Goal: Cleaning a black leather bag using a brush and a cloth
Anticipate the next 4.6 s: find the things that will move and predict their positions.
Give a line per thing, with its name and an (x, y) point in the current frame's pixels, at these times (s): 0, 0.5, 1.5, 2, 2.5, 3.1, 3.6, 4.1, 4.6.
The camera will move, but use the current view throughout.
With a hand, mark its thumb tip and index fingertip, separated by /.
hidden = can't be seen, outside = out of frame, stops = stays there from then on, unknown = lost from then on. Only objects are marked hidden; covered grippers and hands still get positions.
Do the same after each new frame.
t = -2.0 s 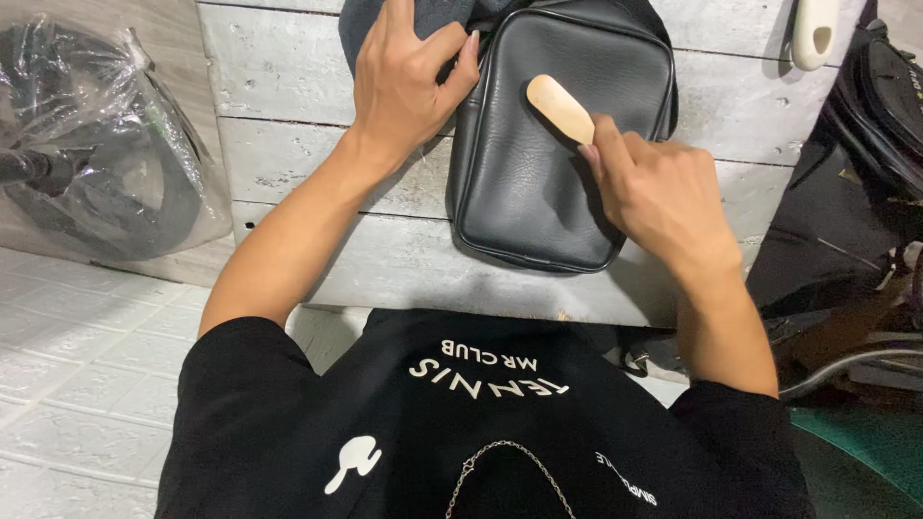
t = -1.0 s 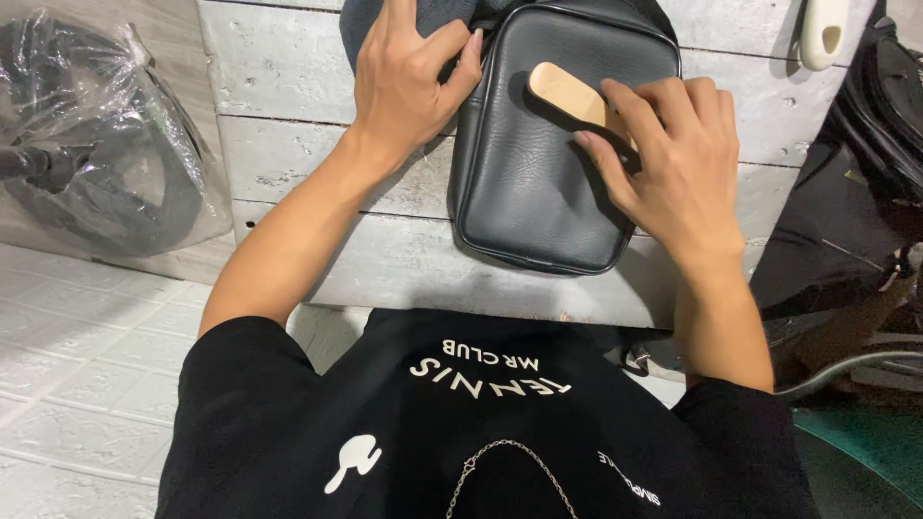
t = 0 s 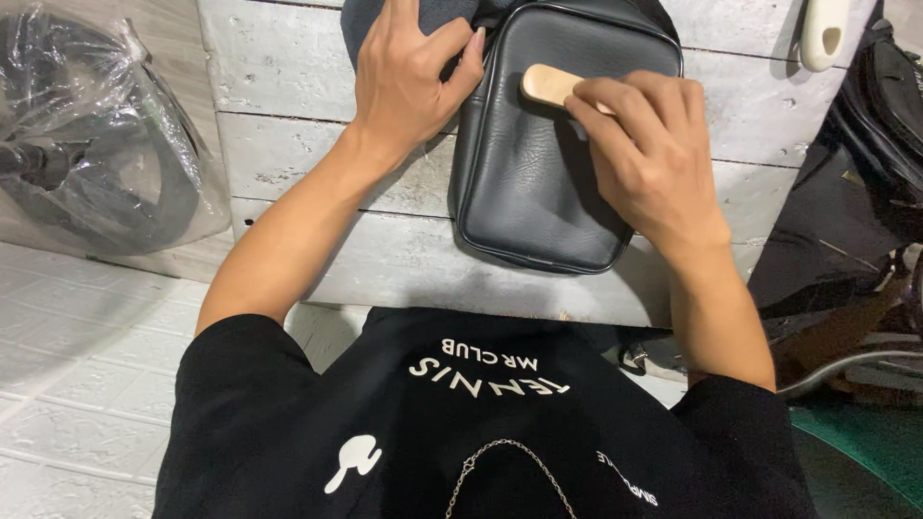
wooden cleaning brush: (565, 91) (556, 92) (601, 105) (685, 48) (545, 159) (597, 137) (734, 45) (561, 142) (773, 67)
blue-gray cloth: (415, 20) (415, 21) hidden hidden (451, 23) (462, 27) (529, 149) (439, 31) (495, 123)
right hand: (591, 104)/(570, 98) (588, 97)/(563, 88) (644, 138)/(618, 109) (692, 81)/(711, 35) (614, 170)/(582, 139) (648, 165)/(633, 156) (740, 84)/(751, 37) (614, 157)/(585, 130) (769, 112)/(785, 68)

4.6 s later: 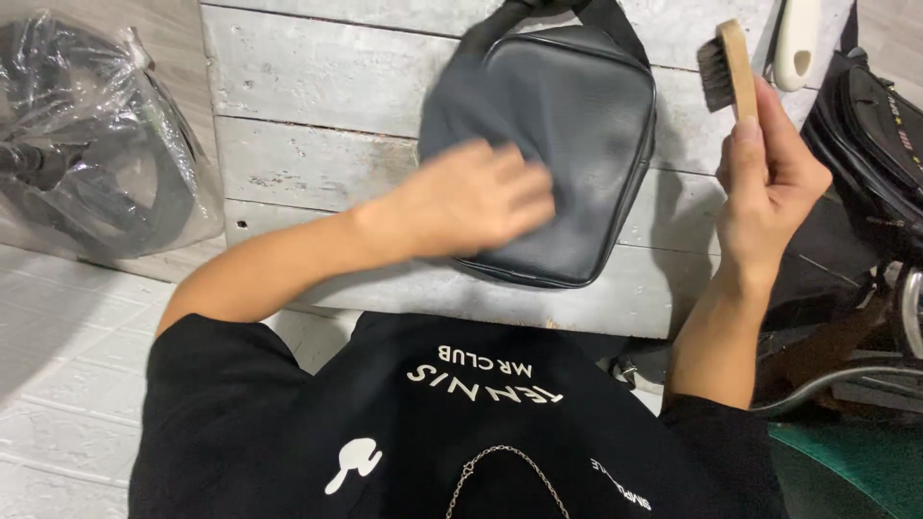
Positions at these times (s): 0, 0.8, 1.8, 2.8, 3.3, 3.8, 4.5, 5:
wooden cleaning brush: (737, 84) (540, 172) (603, 169) (671, 158) (564, 143) (516, 104) (611, 202) (515, 155)
blue-gray cloth: (476, 130) (424, 49) (447, 25) (501, 67) (440, 24) (440, 39) (485, 98) (437, 76)
left hand: (521, 173)/(527, 185) (457, 82)/(462, 52) (460, 37)/(469, 8) (524, 150)/(545, 143) (451, 28)/(456, 8) (449, 41)/(455, 21) (494, 173)/(515, 154) (445, 76)/(448, 57)
right hand: (735, 125)/(748, 85) (603, 165)/(578, 139) (628, 185)/(637, 140) (695, 185)/(688, 155) (590, 178)/(591, 141) (540, 133)/(536, 93) (640, 214)/(633, 189) (533, 191)/(525, 157)

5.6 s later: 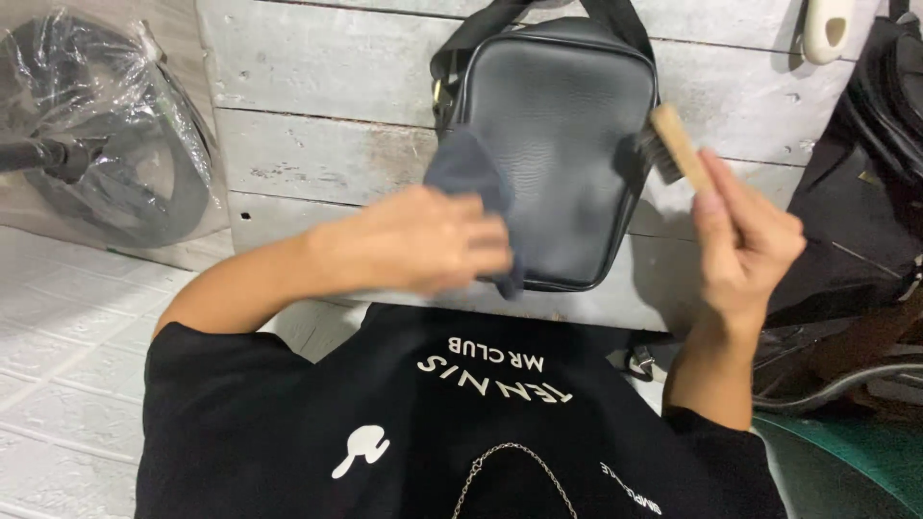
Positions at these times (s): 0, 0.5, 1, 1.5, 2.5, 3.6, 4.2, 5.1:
wooden cleaning brush: (681, 154) (579, 294) (654, 193) (680, 163) (701, 162) (685, 145) (609, 120) (564, 139)
blue-gray cloth: (473, 187) (412, 143) (421, 113) (363, 62) (440, 70) (473, 32) (463, 10) (461, 17)
black leather bag: (551, 159) (551, 159) (551, 159) (551, 159) (586, 84) (599, 51) (599, 41) (599, 41)
left hand: (466, 258)/(496, 244) (465, 221)/(457, 169) (465, 155)/(450, 110) (381, 71)/(365, 37) (475, 109)/(463, 60) (494, 49)/(514, 16) (497, 16)/outside (496, 25)/outside
right hand: (700, 188)/(704, 154) (601, 294)/(581, 266) (661, 223)/(661, 193) (683, 203)/(692, 177) (651, 179)/(664, 201) (643, 171)/(659, 182) (621, 145)/(646, 165) (585, 161)/(624, 188)

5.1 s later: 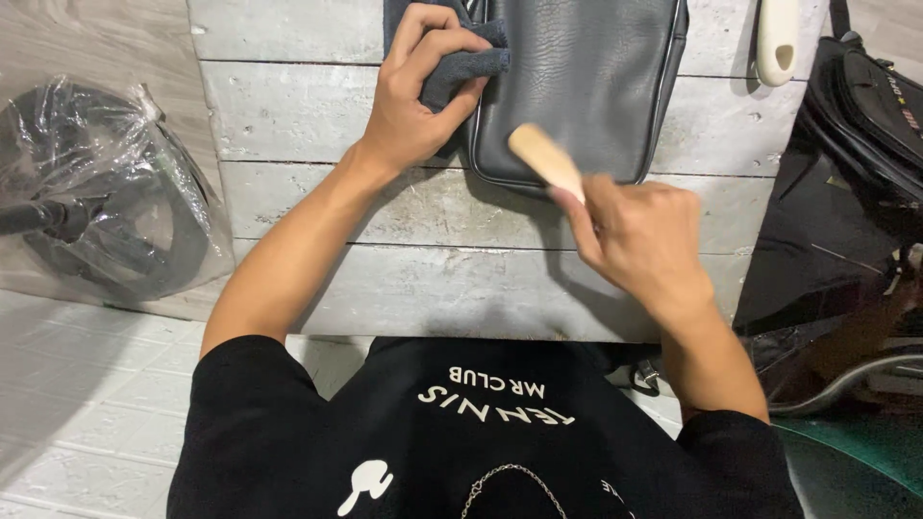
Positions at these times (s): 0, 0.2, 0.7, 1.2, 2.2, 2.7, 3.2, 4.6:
wooden cleaning brush: (552, 164) (599, 131) (631, 66) (655, 58) (651, 61) stops
blue-gray cloth: (451, 65) (451, 66) (533, 114) (534, 92) (514, 66) (512, 71) (524, 99) (507, 68)
left hand: (483, 70)/(482, 46) (479, 72)/(480, 46) (569, 184)/(587, 184) (581, 120)/(577, 114) (540, 126)/(555, 131) (545, 138)/(547, 142) (549, 164)/(562, 163) (534, 145)/(543, 131)
right hand: (574, 184)/(612, 205) (592, 162)/(632, 197) (643, 105)/(646, 127) (665, 103)/(655, 129) (661, 104)/(654, 133) stops

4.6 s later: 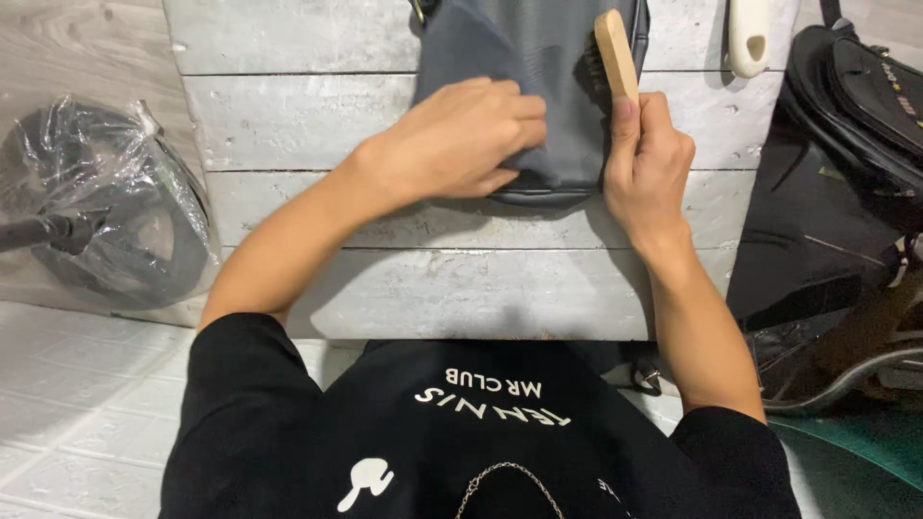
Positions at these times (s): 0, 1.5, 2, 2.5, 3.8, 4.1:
blue-gray cloth: (473, 69) (476, 62) (469, 49) (455, 54) (476, 49) (450, 50)
left hand: (505, 145)/(512, 130) (528, 140)/(530, 133) (507, 141)/(509, 124) (501, 152)/(509, 123) (509, 141)/(523, 121) (482, 67)/(460, 38)
right hand: (627, 103)/(629, 132) (625, 105)/(629, 135) (625, 105)/(627, 128) (625, 106)/(626, 128) (627, 105)/(628, 128) (633, 102)/(652, 85)

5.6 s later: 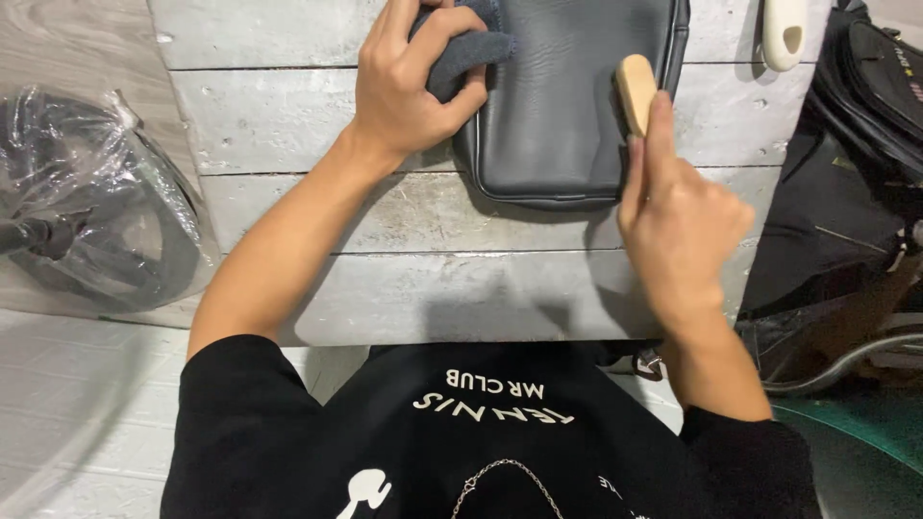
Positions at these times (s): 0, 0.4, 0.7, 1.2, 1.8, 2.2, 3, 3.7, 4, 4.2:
wooden cleaning brush: (639, 104) (541, 117) (599, 58) outside (515, 3) (516, 135) (522, 170) (563, 153) (537, 152) (604, 128)
right hand: (621, 152)/(636, 104) (541, 166)/(560, 110) (593, 110)/(612, 54) (570, 25)/(577, 8) (547, 48)/outside (542, 174)/(532, 119) (554, 215)/(544, 162) (592, 195)/(587, 146) (584, 208)/(574, 145) (606, 168)/(612, 117)

